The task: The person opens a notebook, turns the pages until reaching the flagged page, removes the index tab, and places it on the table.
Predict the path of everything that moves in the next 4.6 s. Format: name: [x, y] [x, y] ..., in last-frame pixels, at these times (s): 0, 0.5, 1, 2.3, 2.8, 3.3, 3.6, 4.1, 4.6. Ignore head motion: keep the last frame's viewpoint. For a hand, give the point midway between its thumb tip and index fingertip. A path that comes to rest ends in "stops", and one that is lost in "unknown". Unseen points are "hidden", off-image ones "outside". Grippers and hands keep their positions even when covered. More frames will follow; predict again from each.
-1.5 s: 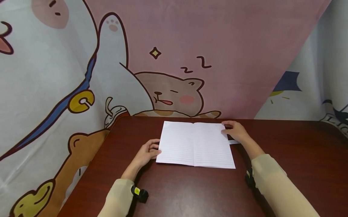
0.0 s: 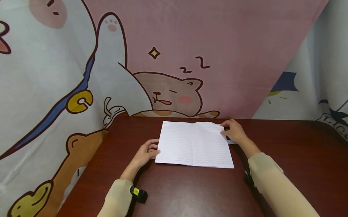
right hand: [226, 129] [227, 129] [227, 128] [217, 126] [215, 129] [212, 131] [209, 131] [204, 131] [201, 132]

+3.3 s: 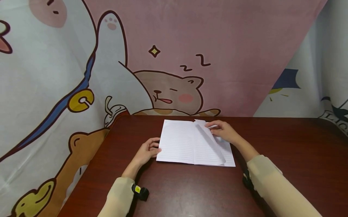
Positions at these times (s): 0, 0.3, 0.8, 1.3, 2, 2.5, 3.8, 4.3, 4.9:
right hand: [212, 129] [210, 129] [205, 129] [202, 130] [198, 132] [194, 136] [211, 122] [225, 121] [236, 126]

